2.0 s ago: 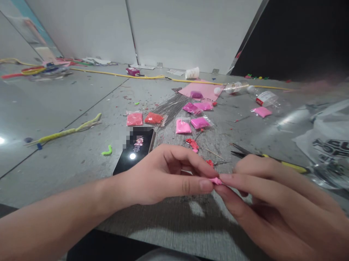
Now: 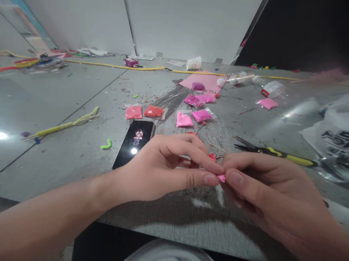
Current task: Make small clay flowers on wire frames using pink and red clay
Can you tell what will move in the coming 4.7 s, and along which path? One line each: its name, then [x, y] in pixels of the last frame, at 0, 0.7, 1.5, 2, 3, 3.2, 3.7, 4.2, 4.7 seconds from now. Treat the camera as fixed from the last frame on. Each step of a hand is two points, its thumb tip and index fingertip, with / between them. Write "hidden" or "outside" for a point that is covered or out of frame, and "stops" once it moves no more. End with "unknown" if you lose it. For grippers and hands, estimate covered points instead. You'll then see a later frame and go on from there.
small pink clay flower bud: [221, 178] [221, 186] [218, 170] [216, 159] [217, 163] [218, 164] [218, 165] [219, 164] [220, 167]
left hand: [221, 191]/[230, 177] [225, 189]/[224, 192] [221, 168]/[219, 171] [214, 155]/[210, 169] [221, 166]/[214, 167] [219, 165]/[211, 167] [220, 170]/[212, 168] [222, 168]/[218, 169] [223, 171]/[219, 172]
right hand: [215, 179]/[218, 183] [225, 174]/[223, 182] [228, 180]/[239, 180] unknown

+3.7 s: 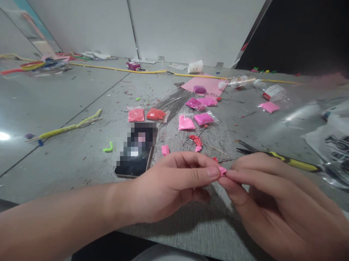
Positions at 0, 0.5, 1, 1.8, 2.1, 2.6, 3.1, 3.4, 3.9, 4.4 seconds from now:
small pink clay flower bud: [222, 171] [224, 169] [225, 173] [228, 174] [227, 175] [226, 174] [217, 175] [197, 197] [192, 195] [192, 195]
left hand: [226, 177]/[217, 174] [228, 175]/[223, 175] [229, 177]/[224, 178] [230, 178]/[227, 179] [229, 181]/[222, 179] [245, 193]/[222, 181] [225, 185]/[215, 179] [199, 198]/[201, 201] [176, 154]/[185, 153] [170, 157]/[165, 156]
right hand: [225, 180]/[222, 183] [224, 175]/[223, 175] [227, 178]/[229, 180] [232, 182]/[232, 184] [228, 180]/[230, 185] [229, 180]/[230, 184] [230, 176]/[235, 182] [230, 160]/[236, 166] [227, 149]/[220, 144] [224, 150]/[221, 149]

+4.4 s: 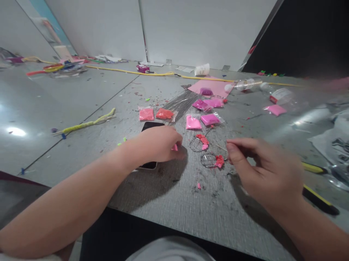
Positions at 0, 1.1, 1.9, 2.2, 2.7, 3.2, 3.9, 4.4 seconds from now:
left hand: [179, 152]/[174, 151] [226, 159]/[216, 163] [206, 149]/[206, 147] [221, 158]/[216, 166] [223, 164]/[214, 173] [215, 174]/[211, 179] [221, 170]/[213, 173] [219, 165]/[211, 172]
right hand: [231, 145]/[227, 145] [232, 151]/[228, 155] [224, 150]/[222, 146] [225, 161]/[216, 158] [225, 169]/[215, 163] [218, 171]/[219, 161] [221, 165]/[216, 156] [224, 161]/[221, 163]

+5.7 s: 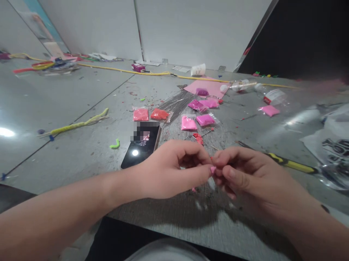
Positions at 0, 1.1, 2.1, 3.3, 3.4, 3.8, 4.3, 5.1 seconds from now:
tiny pink clay petal: [213, 170] [211, 171] hidden hidden hidden hidden [213, 180] [211, 177]
left hand: [213, 173]/[209, 177] [214, 175]/[204, 179] [214, 181]/[212, 185] [217, 178]/[207, 183] [217, 181]/[206, 184] [217, 175]/[206, 183] [215, 182]/[207, 187] [212, 176]/[205, 181]
right hand: [218, 171]/[216, 168] [215, 172]/[210, 174] [212, 183]/[214, 171] [217, 171]/[215, 176] [218, 173]/[211, 173] [219, 174]/[202, 174] [213, 182]/[211, 178] [210, 178]/[207, 165]

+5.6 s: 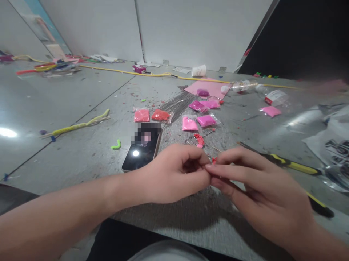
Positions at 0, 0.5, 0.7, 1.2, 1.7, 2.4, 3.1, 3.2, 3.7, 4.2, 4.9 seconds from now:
small pink clay flower bud: hidden [195, 191] [195, 191] [195, 191] [195, 191] [195, 191] [199, 191] [208, 185] [234, 186] [234, 188] [231, 194]
tiny pink clay petal: hidden hidden hidden [219, 182] [219, 180] [241, 184] [244, 183] [256, 179] [244, 194] [238, 199] [234, 199]
left hand: [214, 177]/[206, 181] [219, 171]/[206, 178] [217, 176]/[209, 182] [219, 184]/[208, 188] [213, 181]/[211, 185] [184, 183]/[193, 185] [201, 190]/[201, 193] [207, 187]/[209, 189] [229, 195]/[239, 189] [233, 205]/[224, 189] [229, 212]/[222, 195]
right hand: [216, 177]/[207, 173] [228, 167]/[228, 180] [217, 170]/[221, 174] [220, 184]/[215, 185] [217, 181]/[217, 169] [233, 185]/[230, 168] [236, 185]/[234, 166] [245, 179]/[242, 163] [232, 189]/[243, 190] [229, 196]/[239, 192] [226, 197]/[233, 195]

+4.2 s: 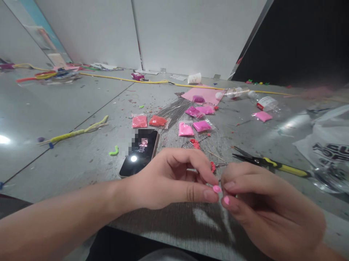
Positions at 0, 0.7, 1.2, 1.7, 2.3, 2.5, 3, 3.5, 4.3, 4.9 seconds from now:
small pink clay flower bud: [216, 189] [215, 195] [219, 195] [224, 194] [221, 198] [219, 186] [214, 169] [195, 192] [190, 190] [190, 190]
pink clay lump: [169, 153] [169, 153] [169, 153] [169, 153] [169, 153] [169, 153] [169, 153] [169, 153] [176, 155] [198, 166]
left hand: [221, 206]/[212, 191] [218, 213]/[210, 197] [222, 213]/[214, 196] [223, 209]/[233, 195] [220, 211]/[231, 206] [219, 202]/[227, 193] [216, 176]/[216, 171] [195, 192]/[198, 195] [175, 157]/[177, 157] [204, 173]/[203, 169]
right hand: [219, 198]/[225, 194] [216, 200]/[221, 196] [216, 197]/[219, 197] [217, 194]/[219, 194] [211, 194]/[219, 191] [215, 179]/[216, 179] [215, 172]/[211, 173] [224, 157]/[219, 162] [209, 165]/[205, 167] [206, 168]/[202, 168]

